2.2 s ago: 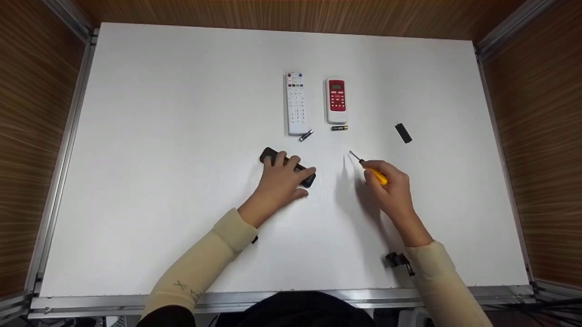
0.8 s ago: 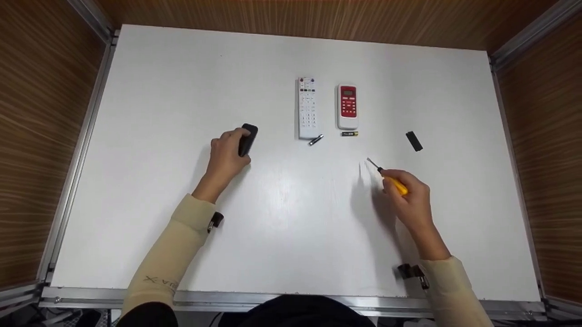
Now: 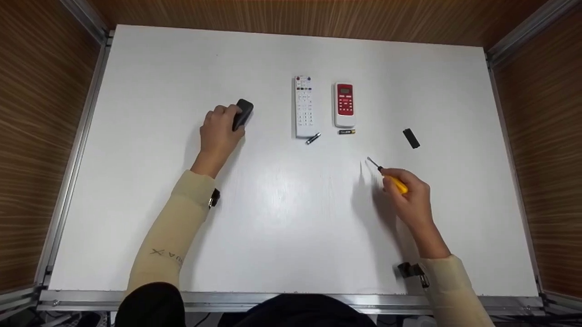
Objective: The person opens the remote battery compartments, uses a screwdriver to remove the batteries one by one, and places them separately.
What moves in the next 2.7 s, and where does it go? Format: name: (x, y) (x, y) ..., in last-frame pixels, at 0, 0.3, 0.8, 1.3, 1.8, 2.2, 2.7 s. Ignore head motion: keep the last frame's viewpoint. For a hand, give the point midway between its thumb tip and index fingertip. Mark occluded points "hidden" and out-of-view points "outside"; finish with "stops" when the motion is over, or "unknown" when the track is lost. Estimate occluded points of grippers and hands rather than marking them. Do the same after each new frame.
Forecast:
black remote control: (236, 121) (230, 102) (232, 108) stops
yellow-handled screwdriver: (387, 176) (389, 176) (395, 178) (394, 172) (391, 144) (400, 111) (398, 109)
left hand: (247, 117) (239, 97) (243, 99) (243, 102) (244, 102) (245, 102) (252, 102)
right hand: (389, 173) (391, 174) (396, 177) (396, 170) (401, 145) (410, 112) (408, 113)

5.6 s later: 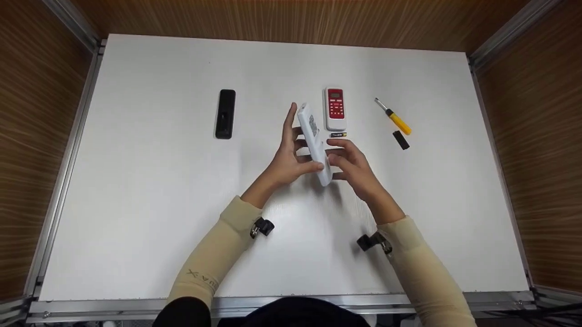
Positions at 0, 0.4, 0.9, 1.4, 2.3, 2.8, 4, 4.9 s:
long white remote control: (315, 144) (313, 150) (311, 160) (313, 163) (311, 162) (310, 164) (306, 162) (297, 164)
white battery cover: (322, 163) (324, 168) (330, 168) (332, 164) (327, 158) (326, 158) (339, 159) (372, 153)
left hand: (314, 133) (315, 139) (320, 153) (323, 163) (322, 160) (321, 161) (312, 163) (305, 164)
right hand: (333, 147) (328, 149) (332, 159) (330, 157) (330, 153) (329, 155) (350, 154) (384, 154)

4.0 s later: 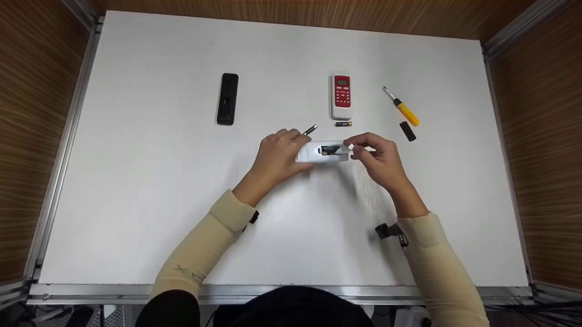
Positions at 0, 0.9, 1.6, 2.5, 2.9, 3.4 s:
long white remote control: (310, 152) (301, 153) (299, 158) (302, 161) stops
white battery cover: (344, 149) (377, 144) (370, 150) (394, 141) stops
black and green battery: (330, 148) (321, 148) (320, 155) (324, 159) stops
black and red battery: (329, 153) (321, 153) (320, 159) (324, 164) stops
left hand: (316, 152) (308, 153) (307, 160) stops
right hand: (356, 144) (389, 145) (383, 152) (406, 143) (415, 114) (414, 109)

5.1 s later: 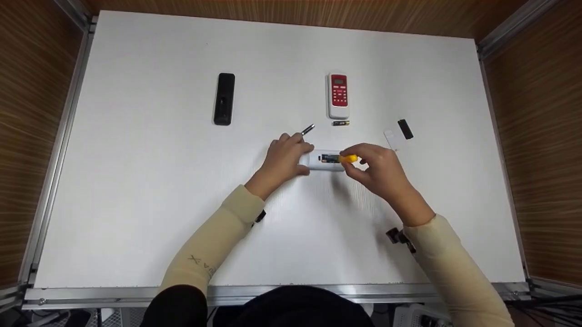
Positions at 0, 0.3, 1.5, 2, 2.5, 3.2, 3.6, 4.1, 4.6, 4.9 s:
yellow-handled screwdriver: (346, 159) (346, 170) (339, 181) (348, 158) (340, 180) (343, 178) (344, 179) (346, 177) (347, 177) (349, 169)
black and green battery: (330, 156) (330, 156) (330, 156) (330, 156) (331, 156) (331, 155) (332, 153) (333, 133) (331, 126) (331, 126)
right hand: (347, 158) (347, 168) (340, 182) (349, 160) (341, 178) (339, 178) (340, 177) (342, 176) (348, 173) (352, 167)

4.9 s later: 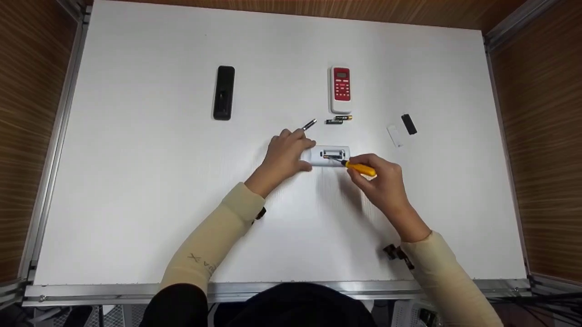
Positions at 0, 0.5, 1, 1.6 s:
yellow-handled screwdriver: (351, 165) (355, 155) (350, 149) (348, 145)
black and red battery: (332, 157) (334, 151) (334, 150) (334, 145)
right hand: (354, 164) (361, 153) (353, 145) (349, 140)

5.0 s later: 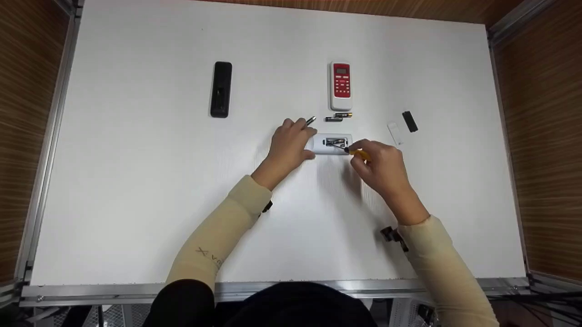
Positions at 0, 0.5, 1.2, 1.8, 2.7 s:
yellow-handled screwdriver: (353, 152) (361, 142) (385, 142) (402, 151) (405, 157)
long white remote control: (315, 144) (314, 143) (314, 143) (301, 157) (270, 92)
black and red battery: (336, 141) (342, 127) stops
left hand: (320, 142) (321, 142) (319, 143) (305, 154) (275, 89)
right hand: (362, 150) (369, 141) (395, 139) (413, 148) (415, 154)

